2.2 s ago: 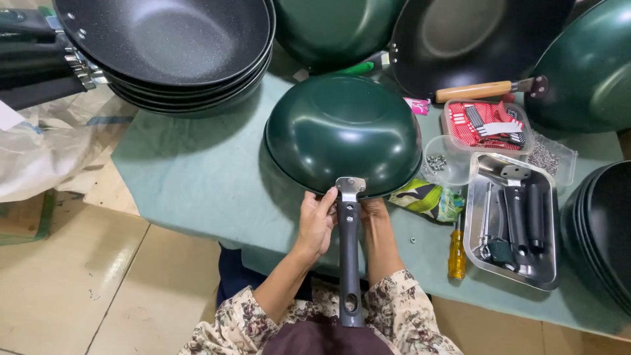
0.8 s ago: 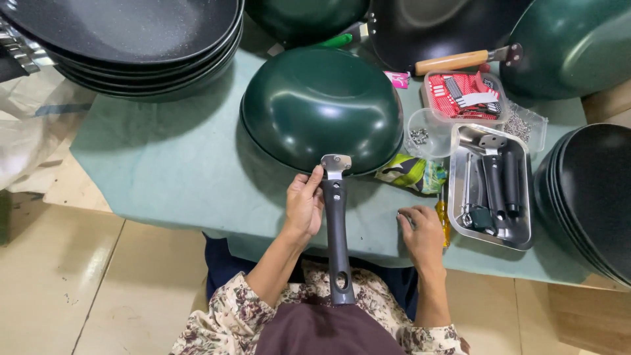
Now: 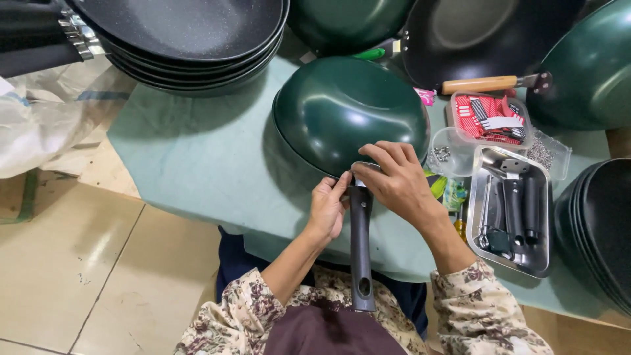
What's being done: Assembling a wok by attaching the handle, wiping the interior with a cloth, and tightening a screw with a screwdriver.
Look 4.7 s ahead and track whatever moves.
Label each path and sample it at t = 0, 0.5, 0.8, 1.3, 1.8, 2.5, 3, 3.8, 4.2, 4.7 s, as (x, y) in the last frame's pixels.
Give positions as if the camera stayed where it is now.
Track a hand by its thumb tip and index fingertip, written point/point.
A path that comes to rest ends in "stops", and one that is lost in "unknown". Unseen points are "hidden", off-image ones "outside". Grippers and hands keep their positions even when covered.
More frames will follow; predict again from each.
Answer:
right hand: (352, 166)/(352, 164) (355, 164)/(356, 170) (358, 162)/(356, 170) (357, 168)/(353, 172) (355, 169)/(351, 174) (352, 170)/(354, 170) (353, 166)/(353, 172) (374, 169)/(362, 179) (379, 169)/(359, 178) (388, 168)/(362, 174)

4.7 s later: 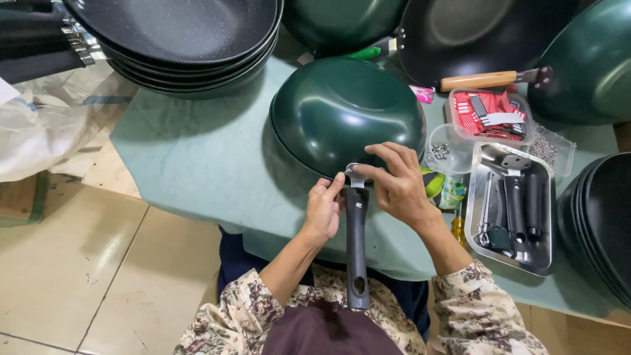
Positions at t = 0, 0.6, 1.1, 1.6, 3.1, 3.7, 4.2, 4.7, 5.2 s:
green wok with black interior and green-black handle: (347, 119) (332, 131) (335, 140) (352, 160) (349, 133) (350, 140) (350, 140) (352, 143) (353, 145)
left hand: (340, 175)/(340, 181) (304, 180)/(301, 193) (273, 192)/(270, 177) (280, 188)/(253, 154) (293, 181)/(289, 181) (296, 173)/(296, 185) (355, 229)/(354, 221) (366, 227)/(380, 221) (368, 186)/(364, 173)
right hand: (384, 166)/(358, 172) (401, 185)/(397, 181) (389, 192)/(380, 194) (393, 224)/(382, 209) (421, 191)/(431, 173) (428, 182)/(437, 167) (422, 195)/(421, 180) (419, 202)/(424, 186) (434, 202)/(439, 186)

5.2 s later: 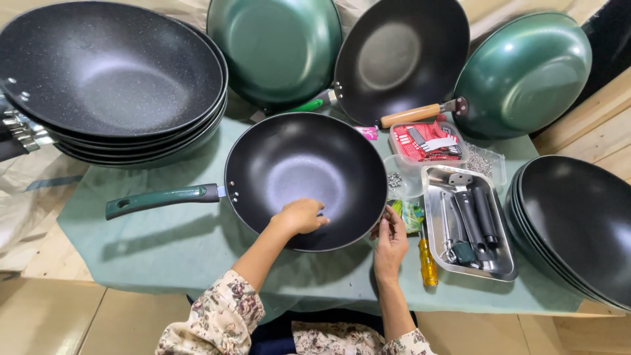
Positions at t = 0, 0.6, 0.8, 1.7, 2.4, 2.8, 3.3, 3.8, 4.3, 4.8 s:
green wok with black interior and green-black handle: (306, 181) (302, 172) (302, 172) (303, 174) (306, 184) (314, 194) (299, 225) (281, 233) (275, 204) (269, 196)
left hand: (326, 217)/(322, 206) (320, 213)/(311, 208) (275, 171)/(278, 168) (264, 215)/(235, 205) (239, 223)/(217, 186) (235, 195)/(234, 156) (241, 178)/(250, 148) (268, 152)/(280, 134) (309, 134)/(320, 133) (316, 139)/(327, 138)
right hand: (385, 220)/(386, 205) (388, 212)/(391, 197) (348, 227)/(350, 210) (370, 193)/(367, 192) (356, 244)/(358, 234) (392, 208)/(390, 206) (385, 228)/(372, 238) (356, 280)/(342, 266) (327, 275)/(309, 278) (302, 265)/(284, 275)

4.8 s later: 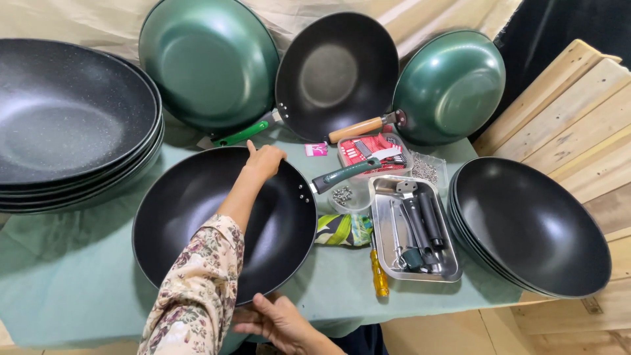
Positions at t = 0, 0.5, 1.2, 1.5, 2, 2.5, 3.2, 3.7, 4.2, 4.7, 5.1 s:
green wok with black interior and green-black handle: (225, 226) (226, 210) (247, 184) stops
left hand: (271, 163)/(281, 162) (285, 168)/(295, 164) (384, 158)/(391, 160) (385, 158)/(390, 160) (376, 163)/(380, 165) (379, 159)/(381, 159) (372, 148)/(367, 146) (370, 150)/(365, 146) (371, 154)/(368, 151) (368, 157)/(367, 155) (366, 162)/(365, 160)
right hand: (258, 293)/(241, 306) (236, 286)/(224, 296) (408, 167)/(404, 163) (411, 158)/(406, 151) (401, 163)/(402, 157) (423, 147)/(421, 145) (429, 160)/(423, 159) (433, 171)/(436, 173) (437, 160)/(434, 162) (431, 133)/(431, 137) (436, 141)/(438, 144)

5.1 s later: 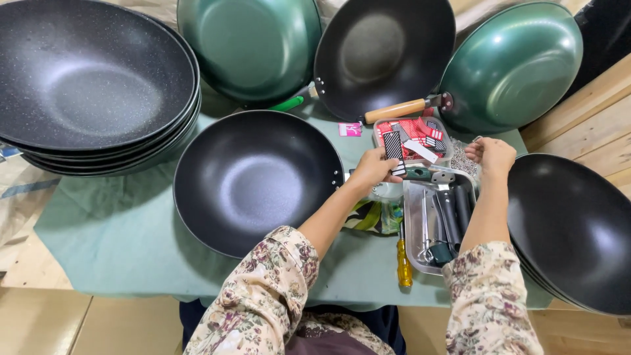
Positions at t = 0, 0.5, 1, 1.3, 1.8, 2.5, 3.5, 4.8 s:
black-and-white striped tag: (394, 153) (395, 153) (399, 155) (400, 156) (394, 159) (393, 172) (363, 227) (354, 253)
small silver ball chain: (472, 144) hidden hidden hidden (473, 148) (427, 177) (374, 229) (367, 238)
left hand: (394, 160)/(393, 157) (396, 161)/(395, 156) (400, 162)/(399, 156) (401, 163)/(400, 157) (396, 166)/(395, 160) (395, 179)/(391, 167) (358, 240)/(351, 198) (354, 235)/(359, 229)
right hand: (479, 139)/(481, 142) (469, 170)/(476, 170) (463, 171)/(477, 170) (478, 156)/(473, 155) (482, 138)/(483, 141) (444, 160)/(435, 162) (375, 229)/(370, 232) (375, 246)/(375, 231)

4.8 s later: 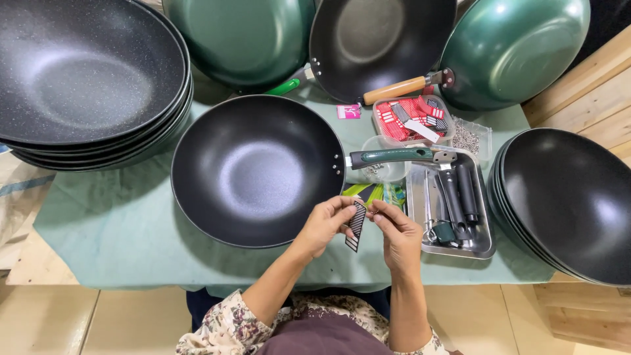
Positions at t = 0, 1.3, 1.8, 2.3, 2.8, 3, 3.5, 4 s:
black-and-white striped tag: (356, 225) (360, 238) (355, 237) (356, 237) (360, 240) (361, 247) (360, 245) (364, 236)
left hand: (355, 207)/(361, 201) (362, 217)/(365, 214) (357, 216)/(360, 216) (348, 215)/(356, 211) (359, 219)/(361, 215) (361, 221)/(363, 215) (361, 220)/(363, 213) (367, 224)/(368, 216)
right hand: (376, 217)/(377, 202) (367, 218)/(368, 209) (362, 220)/(364, 210) (365, 219)/(367, 213) (371, 222)/(369, 219) (369, 223)/(367, 221) (366, 223)/(368, 220) (372, 223)/(372, 220)

